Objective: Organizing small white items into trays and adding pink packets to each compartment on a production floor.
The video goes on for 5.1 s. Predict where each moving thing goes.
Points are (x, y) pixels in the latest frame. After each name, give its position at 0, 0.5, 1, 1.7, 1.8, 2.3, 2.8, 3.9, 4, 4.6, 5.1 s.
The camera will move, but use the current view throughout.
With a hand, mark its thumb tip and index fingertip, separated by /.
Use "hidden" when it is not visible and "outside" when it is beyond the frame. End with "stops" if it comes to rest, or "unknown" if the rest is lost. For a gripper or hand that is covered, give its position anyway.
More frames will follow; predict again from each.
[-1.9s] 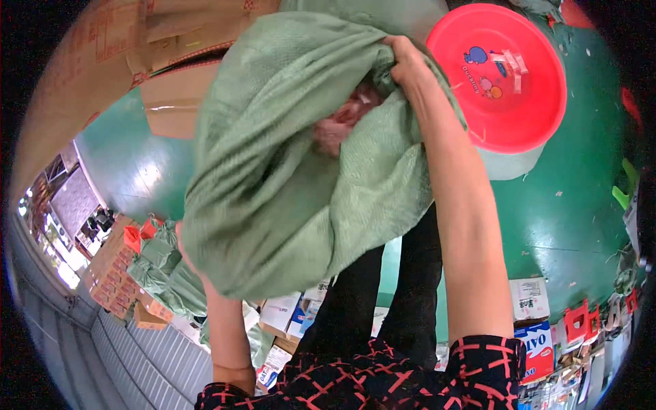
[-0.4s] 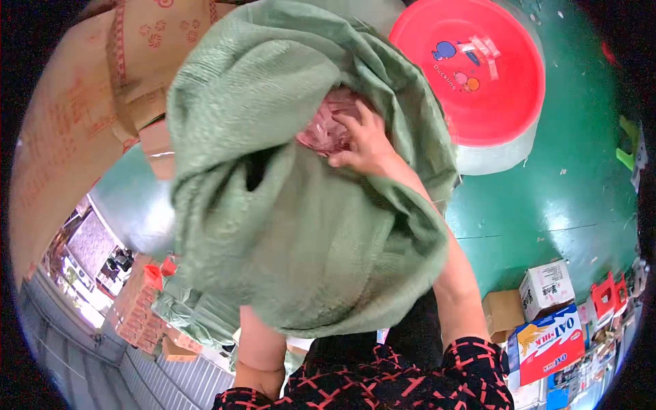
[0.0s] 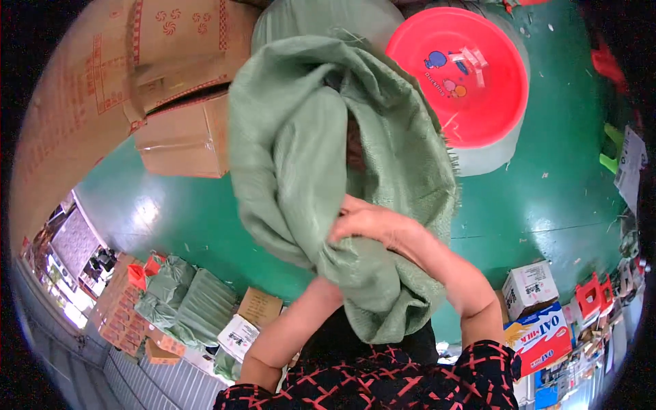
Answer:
green woven sack: (343, 179) (348, 185) (360, 185) (371, 215) (379, 210) (365, 256) (354, 284) (452, 150) (455, 152) (475, 156) (472, 134)
pile of pink packets: (355, 146) (343, 137) (357, 158) (375, 190) (396, 190) (388, 215) (366, 229) (447, 69) (448, 68) (449, 70) (428, 70)
left hand: (352, 241)/(370, 232) (347, 145)/(320, 103) (290, 216)/(311, 206) (310, 231)/(331, 219) (327, 236)/(347, 226) (265, 204)/(273, 195) (212, 365)/(221, 349) (394, 210)/(412, 196) (393, 212)/(412, 197) (372, 233)/(398, 201) (265, 242)/(326, 192)
right hand: (329, 235)/(305, 203) (300, 236)/(300, 207) (367, 187)/(362, 138) (367, 269)/(379, 212) (356, 258)/(362, 213) (340, 306)/(331, 270) (351, 387)/(351, 371) (469, 127)/(480, 97) (471, 126)/(482, 95) (510, 124)/(510, 107) (518, 121)/(535, 102)

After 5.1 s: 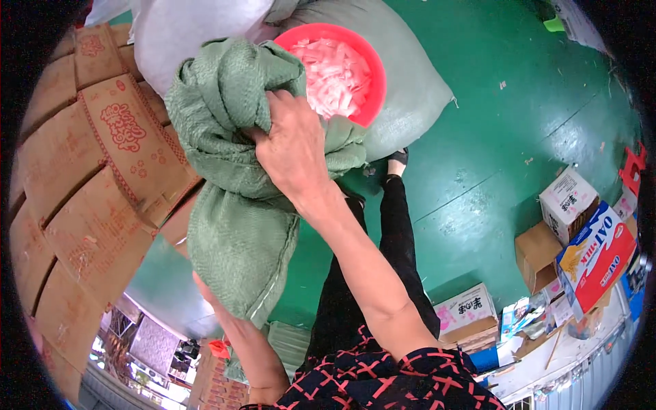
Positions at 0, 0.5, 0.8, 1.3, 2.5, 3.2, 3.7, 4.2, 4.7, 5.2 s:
green woven sack: (246, 164) (206, 172) (232, 161) (260, 113) (284, 116) (199, 45) (141, 189) (196, 191) (205, 226) (213, 184)
pink packet: hidden hidden hidden hidden hidden (302, 153) (302, 153) (302, 153) (302, 153) (322, 143)
left hand: (193, 267)/(210, 237) (197, 264)/(207, 239) (177, 246)/(189, 217) (186, 147)/(192, 151) (269, 123)/(265, 117) (108, 127)/(107, 123) (181, 220)/(193, 196) (221, 226)/(207, 212) (237, 251)/(236, 233) (263, 208)/(267, 216)
right hand: (261, 130)/(263, 104) (248, 178)/(232, 145) (321, 38)/(330, 42) (425, 46)/(414, 45) (431, 82)/(430, 64) (372, 33)/(369, 21) (213, 176)/(208, 173) (232, 196)/(244, 141) (218, 292)/(211, 291) (314, 163)/(315, 144)

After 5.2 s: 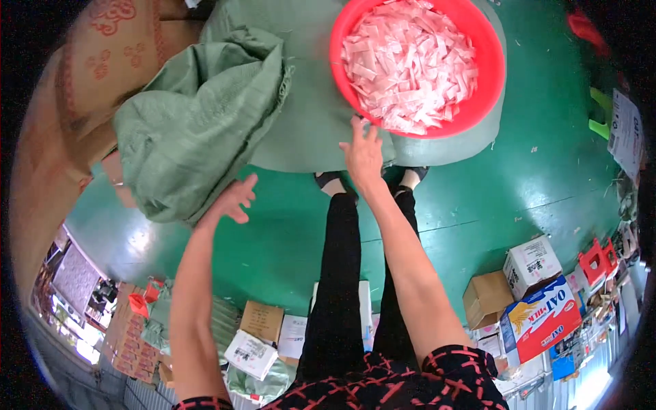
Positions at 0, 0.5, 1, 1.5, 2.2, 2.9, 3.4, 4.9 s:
green woven sack: (200, 123) (209, 71) (218, 89) (212, 111) stops
red plastic basin: (417, 61) (417, 61) (411, 62) (404, 59) (418, 117) outside (300, 394) (72, 277)
pile of pink packets: (409, 65) (409, 65) (404, 66) (398, 65) (412, 111) outside (299, 397) (74, 282)
pink packet: (364, 125) (386, 115) hidden hidden hidden hidden hidden hidden
left hand: (254, 179)/(249, 190) (303, 31)/(299, 36) (303, 88)/(297, 90) (318, 137)/(314, 130) (303, 171)/(304, 152) outside (317, 405)/(316, 400) (81, 306)/(83, 302)
right hand: (343, 145)/(356, 123) (390, 122)/(395, 109) (479, 76)/(497, 71) (475, 76)/(491, 72) (520, 156)/(533, 143) outside outside/(321, 407) (54, 280)/(55, 275)

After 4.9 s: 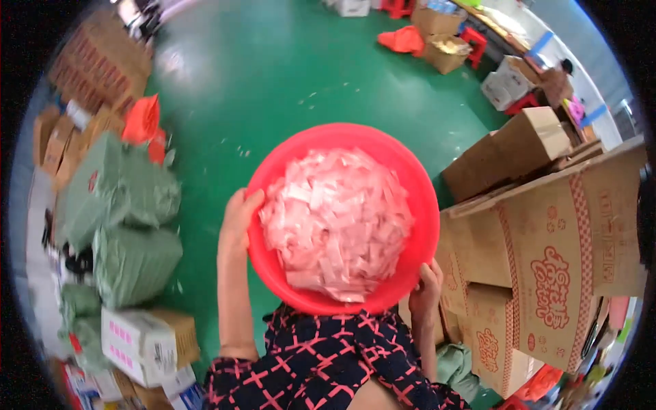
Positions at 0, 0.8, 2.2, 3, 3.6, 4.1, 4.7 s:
red plastic basin: (343, 218) (407, 62) (482, 30) (484, 26) (483, 23) (467, 9) (464, 8)
pile of pink packets: (336, 223) (412, 48) (484, 21) (486, 20) (485, 17) (470, 5) (470, 7)
left hand: (260, 193)/(262, 190) (360, 38)/(360, 39) (464, 12)/(463, 13) (468, 14)/(467, 15) (471, 8)/(471, 10) (468, 13)/(468, 15) (485, 37)/(485, 39)
right hand: (422, 268)/(416, 257) (465, 64)/(459, 64) (505, 38)/(504, 39) (502, 30)/(501, 31) (498, 31)/(498, 31) (481, 15)/(480, 15) (477, 14)/(477, 15)

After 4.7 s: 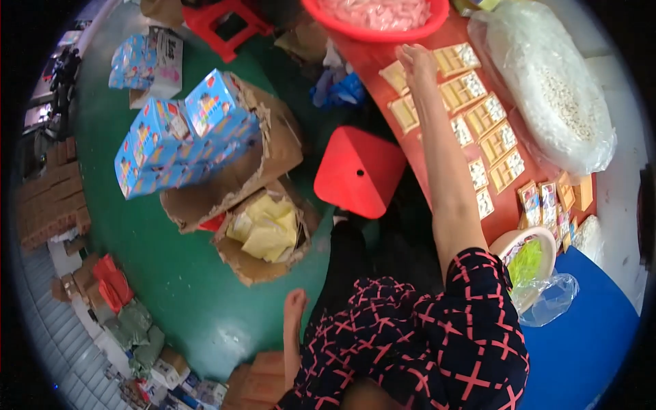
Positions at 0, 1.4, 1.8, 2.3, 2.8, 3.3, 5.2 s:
red plastic basin: (375, 14) (375, 14) (375, 14) (375, 14) (375, 14) outside outside
pile of pink packets: (375, 12) (375, 12) (375, 12) (375, 12) (375, 12) outside outside
red plastic stool: (359, 172) (330, 187) (329, 185) (380, 174) (380, 174) hidden hidden
left hand: (303, 292)/(304, 292) (312, 212)/(308, 208) (327, 212)/(317, 209) (338, 131)/(330, 127) (308, 131)/(305, 128) (331, 55)/(325, 60) (297, 137)/(300, 144)
right hand: (401, 48)/(405, 46) (417, 198)/(412, 196) (412, 197)/(408, 193) (405, 200)/(403, 200) (398, 202)/(397, 203) (395, 217)/(389, 211) (390, 164)/(401, 158)

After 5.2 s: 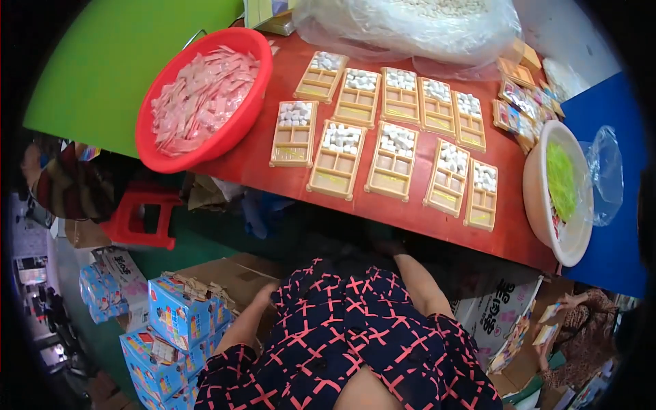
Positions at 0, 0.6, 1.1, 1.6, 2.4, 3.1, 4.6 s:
pink packet: hidden hidden hidden hidden hidden (225, 46) (318, 87)
left hand: (281, 274)/(290, 277) (262, 288)/(267, 291) (284, 251)/(286, 253) (287, 249)/(288, 247) (209, 107)/(207, 88) (175, 78)/(174, 80) (161, 63)/(170, 60)
right hand: (378, 227)/(382, 211) (441, 337)/(443, 324) (414, 261)/(423, 253) (396, 250)/(400, 237) (236, 88)/(238, 82) (231, 60)/(231, 58) (358, 105)/(360, 101)

